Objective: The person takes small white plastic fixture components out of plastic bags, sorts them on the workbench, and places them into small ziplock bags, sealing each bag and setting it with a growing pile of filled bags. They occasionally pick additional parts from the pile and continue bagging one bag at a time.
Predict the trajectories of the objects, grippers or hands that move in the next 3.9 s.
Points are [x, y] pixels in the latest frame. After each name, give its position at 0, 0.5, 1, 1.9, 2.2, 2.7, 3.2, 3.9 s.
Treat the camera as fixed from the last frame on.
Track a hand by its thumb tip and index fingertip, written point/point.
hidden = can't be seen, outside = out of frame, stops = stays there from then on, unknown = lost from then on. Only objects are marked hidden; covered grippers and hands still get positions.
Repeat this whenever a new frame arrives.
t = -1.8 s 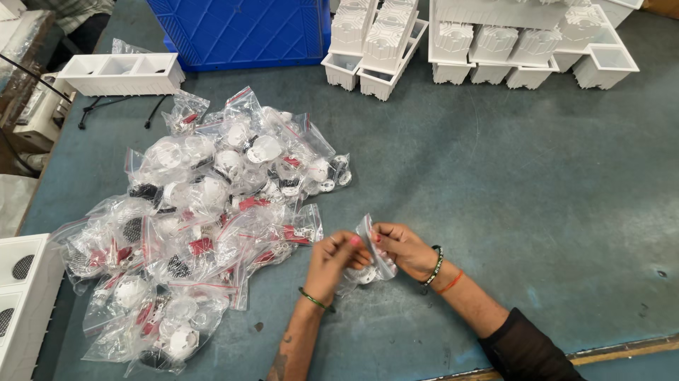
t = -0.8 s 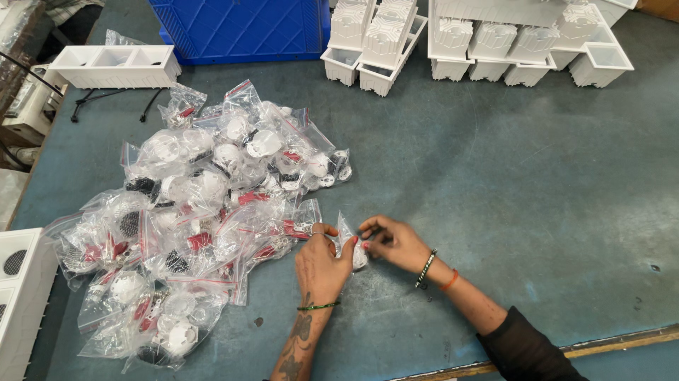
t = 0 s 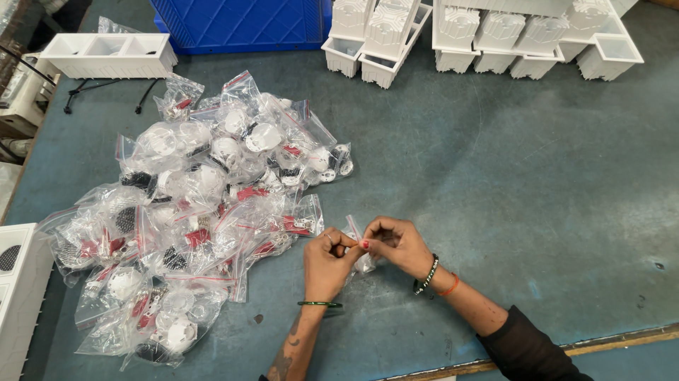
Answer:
clear ziplock bag: [360, 249] [367, 259] [359, 252] [379, 216] [368, 215] [381, 196] [363, 199] [356, 210]
left hand: [365, 245]/[354, 245] [369, 247]/[363, 252] [347, 233]/[338, 240] [341, 219]/[349, 219] [351, 204]/[349, 202] [377, 167]/[378, 163] [348, 165]/[354, 170] [334, 203]/[332, 186]
right hand: [366, 243]/[366, 242] [372, 236]/[371, 246] [379, 224]/[381, 227] [396, 199]/[394, 197] [396, 200]/[388, 183] [387, 218]/[380, 173] [370, 236]/[371, 182] [388, 205]/[382, 196]

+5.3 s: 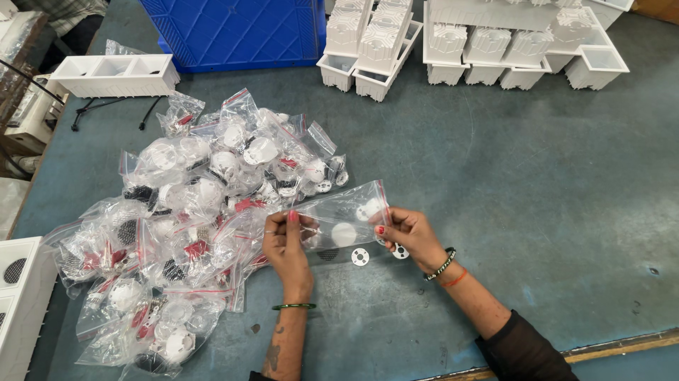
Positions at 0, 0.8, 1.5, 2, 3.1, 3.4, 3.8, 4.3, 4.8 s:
clear ziplock bag: [341, 217] [358, 230] [315, 303] [309, 330] stops
white plastic lens holder: [372, 210] [372, 210] [372, 210] [372, 210] [372, 210] [377, 208] [419, 189] [409, 194] [405, 197]
left hand: [292, 215]/[296, 216] [308, 215]/[310, 215] [268, 296]/[247, 284] [318, 268]/[321, 260] [325, 280]/[316, 272] [305, 278]/[304, 279] [300, 281]/[299, 275] [331, 285]/[326, 276] [324, 283]/[322, 275]
right hand: [379, 230]/[372, 223] [395, 209]/[384, 220] [344, 277]/[369, 279] [340, 288]/[358, 286] [336, 259]/[320, 236] [376, 219]/[373, 189] [415, 194]/[415, 176] [408, 203]/[405, 185] [402, 207]/[400, 187]

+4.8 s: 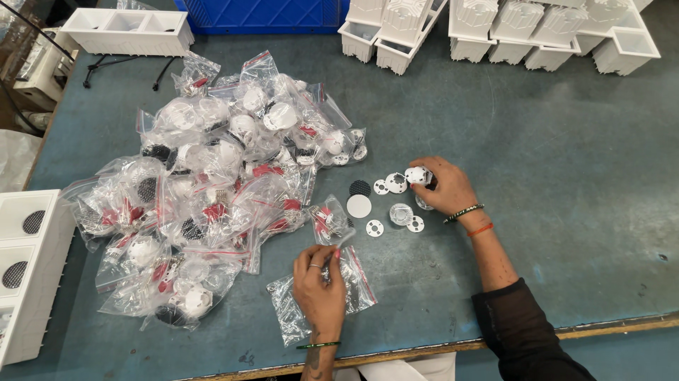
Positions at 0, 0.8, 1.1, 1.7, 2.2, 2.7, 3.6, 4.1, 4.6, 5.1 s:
small bag of red parts and screws: [330, 221] [369, 190] [375, 198] [428, 184] [383, 204] [355, 217] [309, 232] [307, 228] [324, 228] [350, 221]
left hand: [334, 255]/[333, 248] [313, 245]/[307, 234] [266, 216]/[268, 208] [332, 209]/[335, 204] [353, 210]/[353, 205] [348, 211]/[351, 206] [306, 215]/[312, 208] [307, 212]/[312, 203] [318, 211]/[320, 204] [342, 213]/[343, 207]
right hand: [414, 186]/[413, 166] [371, 192]/[368, 177] [375, 190]/[370, 180] [439, 163]/[437, 156] [391, 179]/[389, 180] [383, 190]/[373, 188] unknown

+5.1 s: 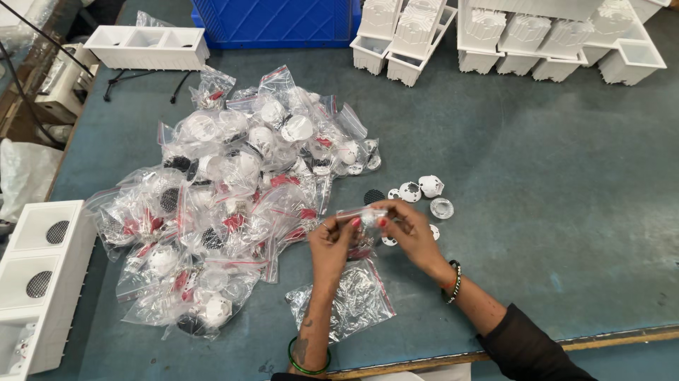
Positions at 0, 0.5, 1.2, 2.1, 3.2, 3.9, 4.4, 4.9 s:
small bag of red parts and screws: [362, 230] [377, 215] [351, 221] [351, 223] [353, 221] [348, 220] [339, 222] [323, 225]
left hand: [353, 222]/[354, 216] [371, 240]/[356, 208] [325, 220]/[318, 205] [381, 236]/[370, 226] [368, 236]/[363, 233] [348, 227]/[336, 212] [336, 225]/[338, 223] [315, 224]/[318, 220]
right hand: [380, 222]/[375, 209] [403, 201]/[395, 200] [389, 216]/[378, 215] [381, 224]/[376, 223] [377, 228]/[370, 223] [378, 232]/[365, 227] [363, 252]/[356, 247] [362, 257]/[357, 251]

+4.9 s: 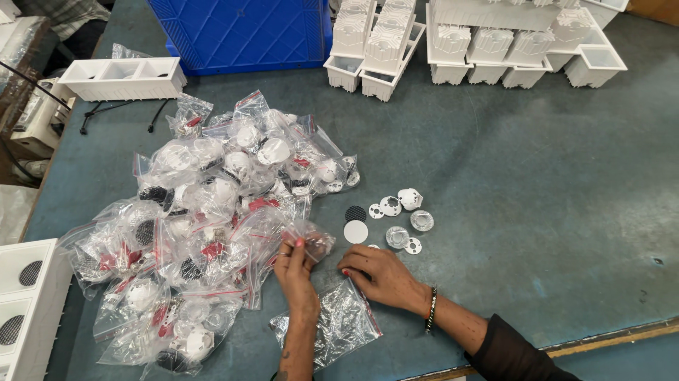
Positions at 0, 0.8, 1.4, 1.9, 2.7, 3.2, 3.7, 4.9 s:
small bag of red parts and screws: [309, 242] [302, 240] [321, 247] [318, 248] [316, 253] [315, 255] [316, 269] [300, 268]
plain white disc: [355, 232] [355, 232] [355, 232] [355, 232] [355, 232] [354, 229] [371, 220] hidden
left hand: [300, 242]/[303, 237] [294, 239]/[296, 238] [314, 235]/[320, 236] [293, 237]/[300, 232] [290, 238]/[297, 231] [289, 238]/[296, 233] [303, 240]/[306, 240] [265, 231]/[253, 226]
right hand: [349, 272]/[344, 267] [391, 213]/[397, 189] [395, 208]/[398, 190] [399, 206]/[397, 193] [386, 220]/[379, 210] [354, 259]/[349, 240] [370, 240]/[360, 226] [340, 198]/[335, 190]

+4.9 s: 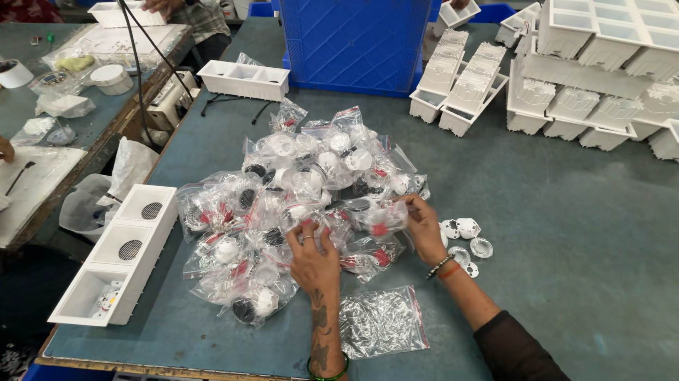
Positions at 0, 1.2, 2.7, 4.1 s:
small bag of red parts and screws: [369, 257] [369, 257] [362, 243] [520, 203]
small bag of red parts and screws: [378, 217] [392, 242] [361, 235] [516, 192]
left hand: [325, 230]/[315, 223] [300, 236]/[309, 250] [322, 250]/[345, 230] [375, 245]/[370, 234]
right hand: [396, 217]/[393, 209] [389, 233]/[382, 230] [351, 267]/[354, 229] [499, 201]/[525, 180]

